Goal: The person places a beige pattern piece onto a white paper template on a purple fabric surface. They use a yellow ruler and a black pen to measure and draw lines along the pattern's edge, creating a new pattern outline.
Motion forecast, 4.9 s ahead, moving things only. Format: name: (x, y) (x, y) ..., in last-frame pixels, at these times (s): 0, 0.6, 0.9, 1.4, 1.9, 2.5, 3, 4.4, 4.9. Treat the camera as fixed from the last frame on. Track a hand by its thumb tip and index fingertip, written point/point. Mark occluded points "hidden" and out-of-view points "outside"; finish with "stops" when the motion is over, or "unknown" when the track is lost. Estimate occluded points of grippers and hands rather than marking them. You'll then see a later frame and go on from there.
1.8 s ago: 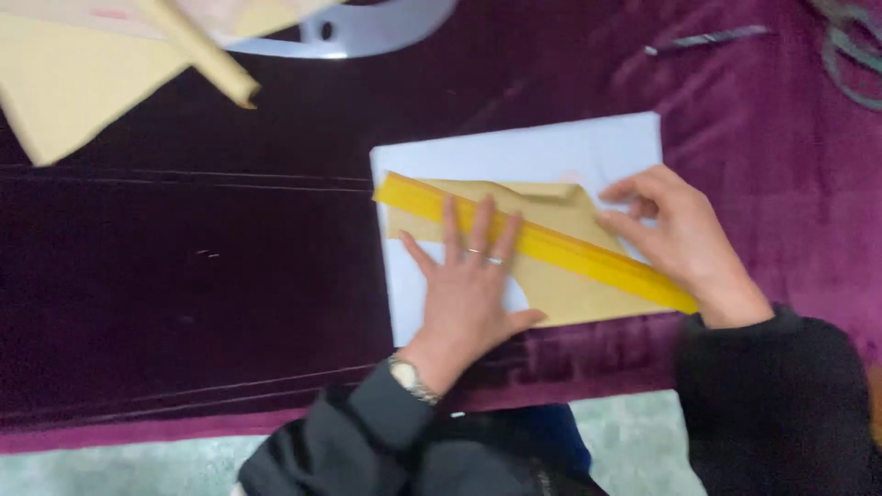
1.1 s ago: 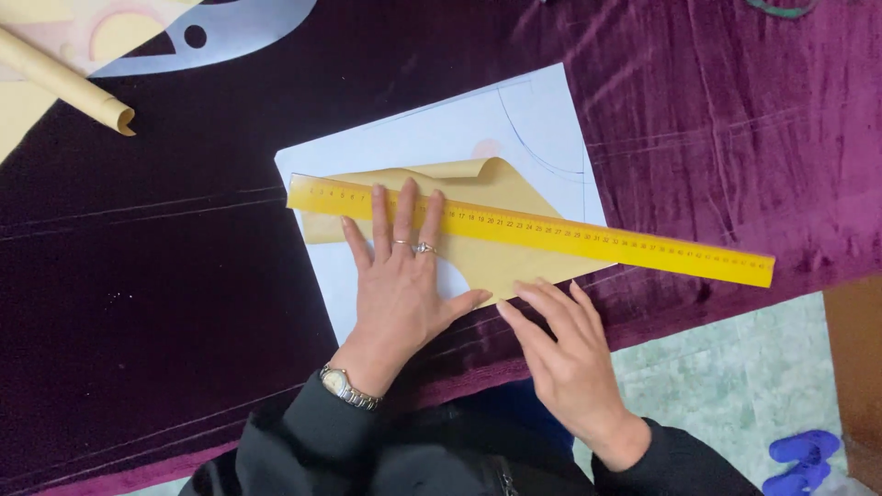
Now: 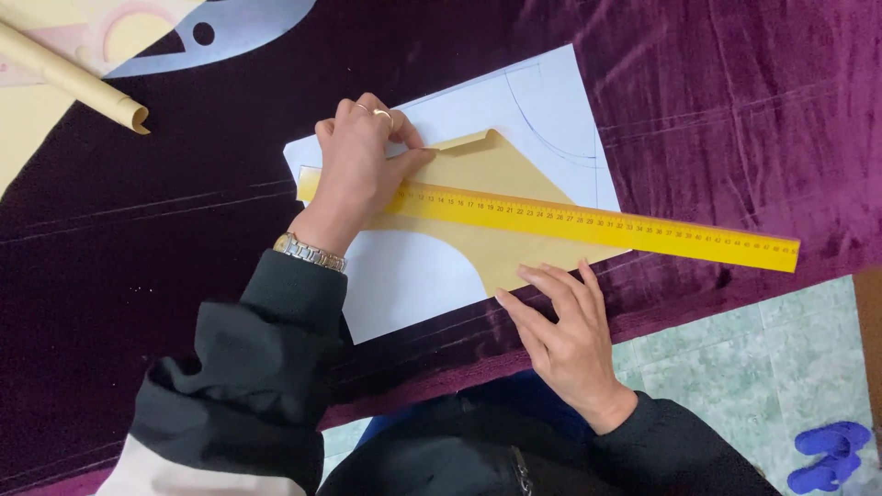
left hand: (429, 152)/(419, 155) (431, 152)/(420, 156) (429, 153)/(420, 156) (506, 275)/(516, 257) (493, 297)/(510, 263) (492, 295)/(510, 260) (495, 286)/(516, 258) (494, 290)/(528, 212) (497, 288)/(533, 212)
right hand: (519, 309)/(500, 293) (519, 307)/(500, 293) (520, 307)/(500, 294) (520, 308)/(499, 290) (655, 249)/(653, 242) (641, 254)/(635, 252) (629, 261)/(627, 259) stops

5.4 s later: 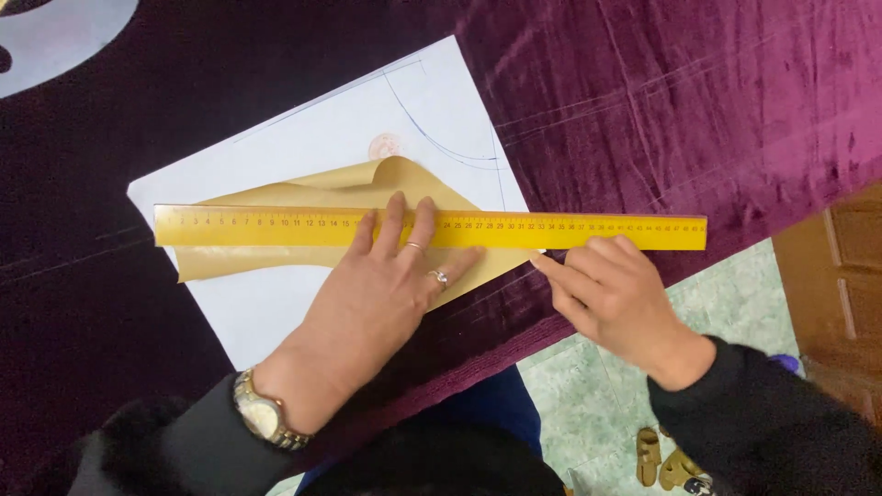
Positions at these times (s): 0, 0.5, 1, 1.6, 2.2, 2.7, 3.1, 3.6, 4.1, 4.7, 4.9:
beige paper pattern piece: (365, 231) (369, 228) (369, 228) (372, 227) (377, 228) (375, 229) (378, 230) (391, 220) (374, 226) stops
left hand: (426, 285)/(478, 247) (446, 278)/(502, 248) (451, 275)/(515, 242) (448, 265)/(516, 235) (423, 276)/(467, 248) (400, 296)/(449, 249) (401, 300)/(451, 249) (408, 294)/(427, 223) (322, 260)/(335, 258) (361, 242)/(271, 203) (370, 248)/(275, 204)
right hand: (552, 274)/(535, 258) (553, 276)/(538, 251) (550, 277)/(532, 251) (539, 284)/(527, 262) (498, 308)/(483, 274) (495, 310)/(475, 276) (483, 308)/(466, 279) (444, 275)/(425, 241) (446, 280)/(423, 244) (443, 282)/(428, 239) (440, 266)/(430, 227)

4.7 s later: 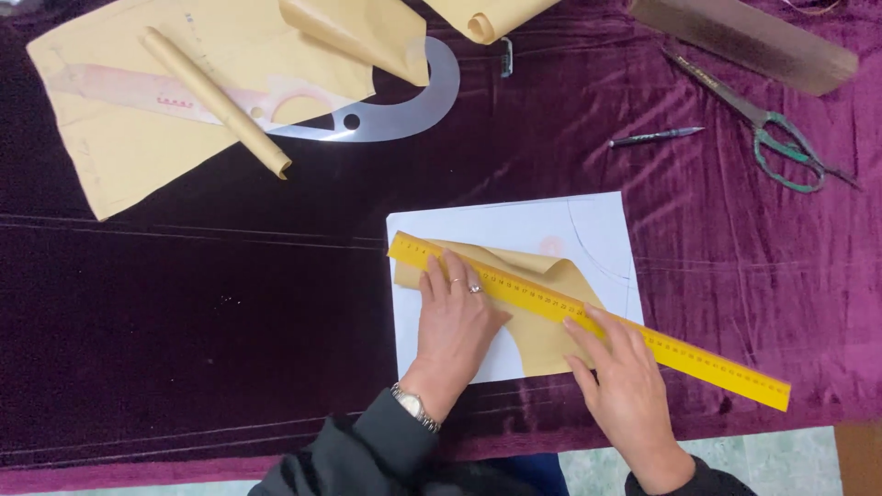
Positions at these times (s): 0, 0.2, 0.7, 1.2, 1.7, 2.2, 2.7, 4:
yellow ruler: (582, 318) (581, 315) (577, 318) (588, 321) (602, 323) (584, 320) (568, 314) (553, 315)
black pen: (656, 136) (656, 136) (656, 136) (656, 136) (658, 135) (655, 135) (486, 167) (391, 239)
left hand: (507, 307)/(460, 258) (512, 315)/(463, 260) (522, 326)/(470, 255) (521, 326)/(470, 254) (524, 328)/(470, 256) (521, 324)/(466, 255) (526, 315)/(461, 248) (520, 315)/(467, 257)
right hand: (569, 359)/(569, 322) (566, 347)/(568, 314) (559, 329)/(564, 300) (578, 335)/(579, 305) (673, 152)/(671, 126) (668, 147)/(670, 131) (460, 187)/(456, 187) (385, 261)/(384, 266)

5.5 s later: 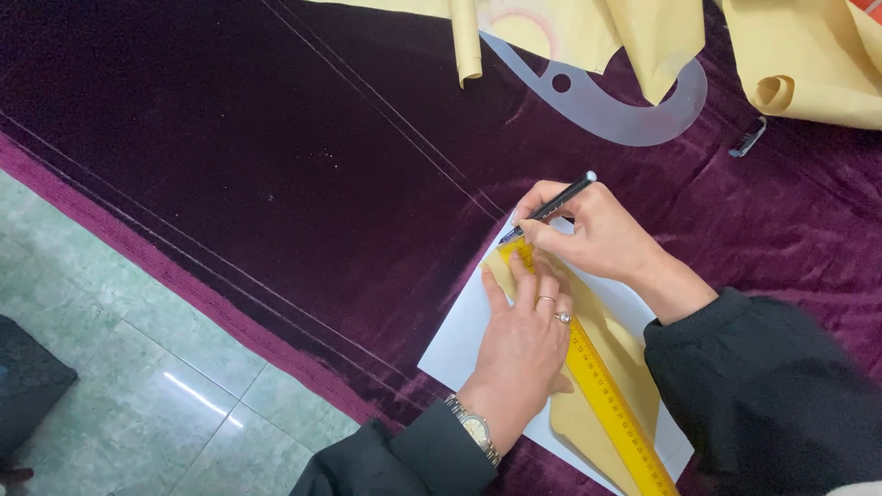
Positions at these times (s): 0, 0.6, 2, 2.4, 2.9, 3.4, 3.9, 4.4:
black pen: (547, 209) (542, 214) (570, 188) (576, 185) (674, 319) (655, 330) (617, 237) (588, 222)
left hand: (570, 385)/(562, 288) (561, 390)/(562, 281) (545, 377)/(560, 280) (541, 373)/(559, 282) (569, 382)/(564, 270) (565, 354)/(558, 270) (548, 319)/(553, 275) (549, 318)/(551, 283)
right hand: (528, 223)/(518, 226) (519, 233)/(511, 226) (546, 205)/(538, 200) (550, 200)/(542, 195) (640, 310)/(621, 290) (632, 340)/(621, 312) (597, 228)/(573, 222) (564, 220)/(553, 216)

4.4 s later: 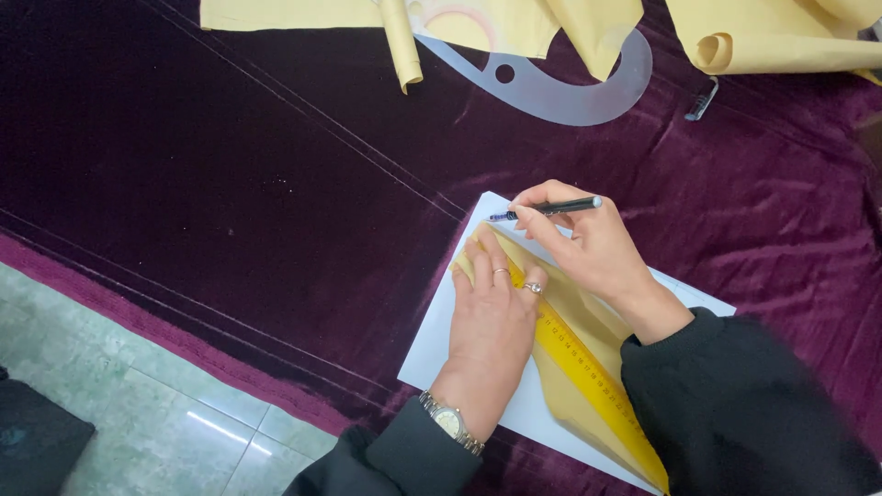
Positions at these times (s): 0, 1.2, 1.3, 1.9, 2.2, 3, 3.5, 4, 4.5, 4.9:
yellow ruler: (597, 387) (595, 383) (595, 383) (594, 384) (597, 387) (607, 394) (610, 395) (611, 397) stops
black pen: (544, 209) (541, 203) (541, 203) (541, 206) (561, 222) (584, 235) (625, 262) (641, 269) (649, 271) (659, 272)
left hand: (528, 310)/(525, 274) (524, 307)/(530, 274) (522, 307)/(531, 274) (519, 310)/(532, 275) (521, 313)/(534, 273) (520, 318)/(552, 277) (519, 322)/(566, 285) (521, 322)/(572, 284) (523, 321)/(577, 285) (513, 323)/(585, 281)
right hand: (520, 212)/(510, 209) (516, 205)/(508, 204) (517, 204)/(508, 206) (517, 211)/(510, 209) (536, 224)/(528, 223) (558, 235)/(549, 236) (601, 260)/(591, 263) (614, 265)/(607, 269) (621, 267)/(615, 271) (627, 266)/(623, 273)

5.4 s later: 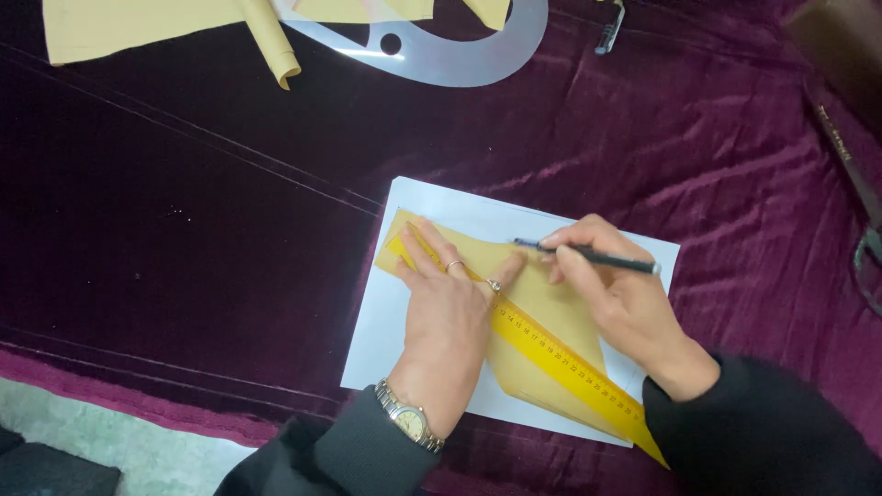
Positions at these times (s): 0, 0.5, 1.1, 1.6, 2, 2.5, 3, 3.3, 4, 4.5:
yellow ruler: (557, 362) (558, 361) (559, 361) (560, 362) (559, 361) (575, 362) (602, 393) (603, 395) (577, 376) (572, 372)
beige paper pattern piece: (513, 322) (513, 323) (514, 321) (513, 322) (513, 321) (510, 316) (530, 337) (527, 336) (520, 332) (516, 330)
black pen: (587, 255) (590, 230) (595, 231) (576, 238) (594, 237) (588, 362) (550, 394) (545, 390) (440, 323) (412, 304)
left hand: (470, 298)/(520, 247) (472, 288)/(527, 247) (466, 292)/(529, 244) (451, 310)/(518, 251) (473, 294)/(530, 244) (467, 278)/(523, 241) (432, 275)/(459, 263) (433, 263)/(448, 265) (399, 263)/(460, 291) (382, 260)/(452, 296)
right hand: (562, 251)/(544, 248) (560, 229)/(556, 237) (567, 229)/(564, 238) (547, 232)/(544, 240) (564, 234)/(566, 241) (574, 379)/(550, 352) (530, 401)/(524, 366) (518, 394)/(521, 362) (419, 306)/(408, 289) (392, 289)/(390, 276)

